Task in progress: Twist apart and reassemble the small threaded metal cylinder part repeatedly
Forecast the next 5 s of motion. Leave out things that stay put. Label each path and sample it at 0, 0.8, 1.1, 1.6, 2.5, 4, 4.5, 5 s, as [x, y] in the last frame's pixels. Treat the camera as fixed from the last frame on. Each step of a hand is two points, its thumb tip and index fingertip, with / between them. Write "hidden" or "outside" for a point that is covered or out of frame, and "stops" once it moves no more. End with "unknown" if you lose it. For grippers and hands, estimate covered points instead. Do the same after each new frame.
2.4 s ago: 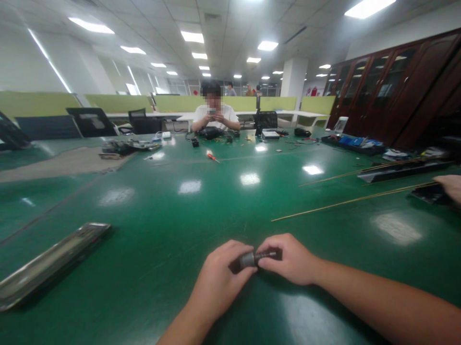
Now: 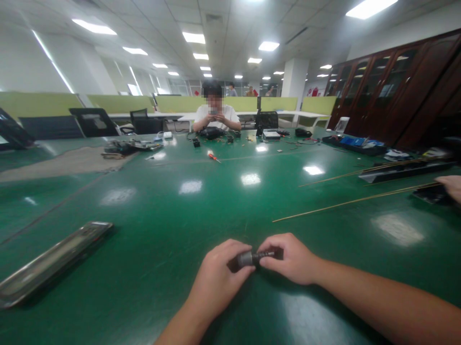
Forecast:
dark threaded metal cylinder part: [248, 259] [247, 259] [247, 259] [246, 258] [245, 258] [242, 257] [240, 255] [239, 254]
left hand: [250, 266]/[254, 254] [250, 265]/[253, 254] [249, 266]/[253, 255] [249, 266]/[252, 253] [247, 265]/[251, 253] [242, 264]/[248, 251] [240, 261]/[246, 249] [239, 260]/[245, 247]

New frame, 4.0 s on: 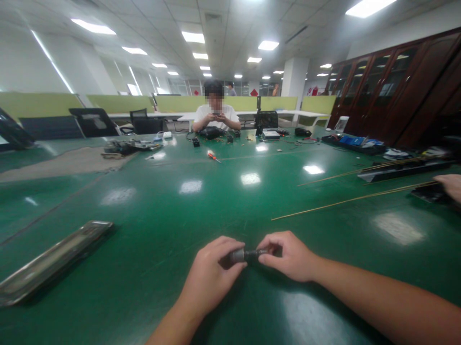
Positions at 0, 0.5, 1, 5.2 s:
right hand: [260, 259]/[258, 258] [261, 257]/[258, 255] [260, 257]/[258, 254] [263, 308]/[244, 292]

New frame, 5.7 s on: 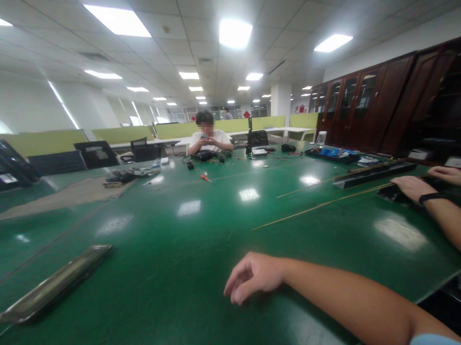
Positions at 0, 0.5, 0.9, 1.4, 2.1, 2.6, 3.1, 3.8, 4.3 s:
dark threaded metal cylinder part: hidden [171, 274] [219, 262] [228, 273] [227, 271] stops
right hand: [236, 306]/[224, 298] [233, 284]/[227, 273] [238, 268]/[232, 240] [238, 278]/[234, 263] [239, 276]/[235, 269] stops

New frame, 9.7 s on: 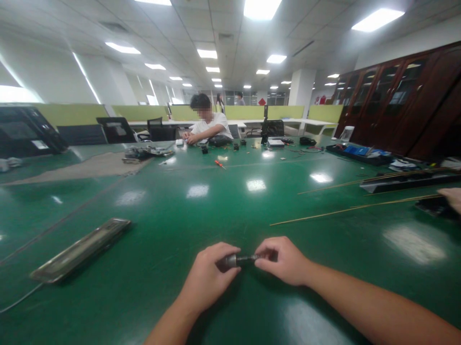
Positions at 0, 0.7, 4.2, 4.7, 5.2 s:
dark threaded metal cylinder part: [234, 261] hidden hidden hidden [197, 231]
right hand: [256, 263]/[256, 262] [255, 263]/[253, 261] [259, 298]/[245, 281] [259, 297]/[244, 282] [255, 256]/[250, 245]

